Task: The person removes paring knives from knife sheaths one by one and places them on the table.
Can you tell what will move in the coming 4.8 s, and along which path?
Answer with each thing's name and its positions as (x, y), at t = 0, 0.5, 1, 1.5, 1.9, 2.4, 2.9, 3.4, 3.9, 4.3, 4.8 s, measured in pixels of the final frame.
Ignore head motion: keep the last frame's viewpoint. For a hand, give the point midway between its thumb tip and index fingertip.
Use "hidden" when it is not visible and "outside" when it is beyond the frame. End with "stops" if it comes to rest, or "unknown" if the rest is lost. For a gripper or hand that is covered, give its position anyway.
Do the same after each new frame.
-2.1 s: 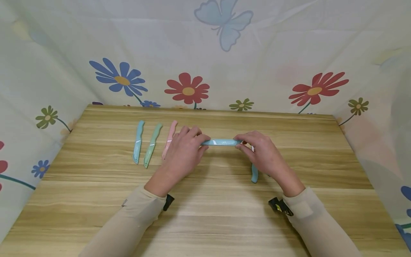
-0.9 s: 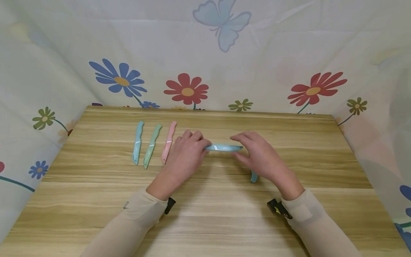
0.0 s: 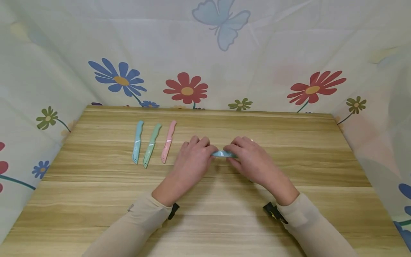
left hand: (211, 155) (211, 156) (211, 156) (211, 155) (210, 155) (208, 155) (207, 154) (206, 154) stops

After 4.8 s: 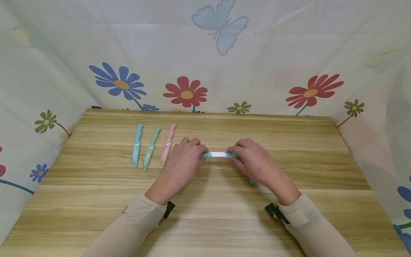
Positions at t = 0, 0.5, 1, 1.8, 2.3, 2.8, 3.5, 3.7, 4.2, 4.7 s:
blue-handled paring knife: (211, 154) (210, 154) (208, 155) (207, 152) (205, 151) (208, 151) (223, 151) (227, 152) (234, 151) (235, 149)
blue knife sheath: (231, 155) (231, 154) (233, 153) (238, 151) (240, 150) (243, 149) (245, 150) (245, 151) (243, 155) (241, 156)
left hand: (203, 156) (202, 155) (199, 153) (198, 152) (199, 152) (201, 151) (215, 151) (218, 152) (223, 154) (228, 156)
right hand: (224, 157) (225, 156) (227, 155) (230, 152) (232, 150) (235, 149) (237, 147) (237, 148) (237, 152) (236, 158)

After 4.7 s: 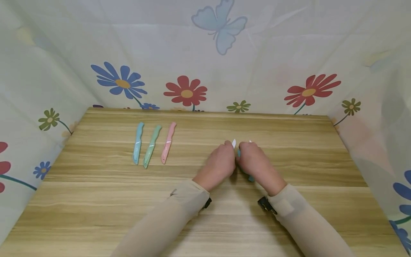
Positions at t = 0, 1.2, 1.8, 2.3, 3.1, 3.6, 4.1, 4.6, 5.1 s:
blue-handled paring knife: (234, 145) (237, 146) (237, 155) (235, 167) stops
blue knife sheath: (240, 154) (242, 159) (243, 165) stops
pink-handled paring knife: (170, 137) (170, 137) (170, 137) (170, 137) hidden hidden hidden hidden (176, 142)
pink knife sheath: (165, 153) (165, 153) (165, 153) (165, 153) (165, 153) (165, 153) (165, 153) (166, 154) (180, 155)
left hand: (227, 154) (230, 154) (227, 152) (220, 149) (191, 137) (172, 129) (172, 126) (169, 123) (168, 121)
right hand: (235, 156) (236, 151) (235, 150) (231, 147) (216, 149) (207, 152) (201, 153) (195, 153) (188, 157)

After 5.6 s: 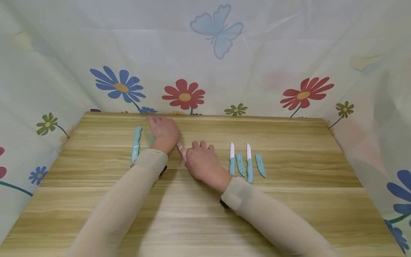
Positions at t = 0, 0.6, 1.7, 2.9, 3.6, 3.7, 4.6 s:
pink-handled paring knife: (179, 145) (181, 140) (196, 133) (206, 139) (206, 143) stops
pink knife sheath: (184, 154) (186, 151) (211, 143) (224, 141) stops
left hand: (168, 127) (171, 128) (178, 124) (188, 138) (187, 142) (187, 142) (198, 140)
right hand: (183, 159) (188, 158) (213, 149) (227, 143) (227, 147) stops

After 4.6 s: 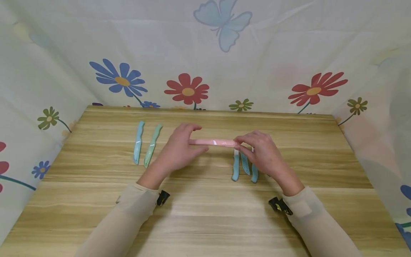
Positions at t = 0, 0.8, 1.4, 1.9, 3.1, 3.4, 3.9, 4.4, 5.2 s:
pink-handled paring knife: (208, 142) (209, 144) (210, 144) (210, 145) (215, 153) (217, 154) stops
pink knife sheath: (226, 143) (226, 144) (225, 144) (225, 145) (228, 154) (227, 155) stops
left hand: (201, 137) (204, 144) (203, 145) (203, 145) (207, 154) stops
right hand: (230, 145) (229, 146) (229, 146) (228, 147) (222, 152) (221, 155) stops

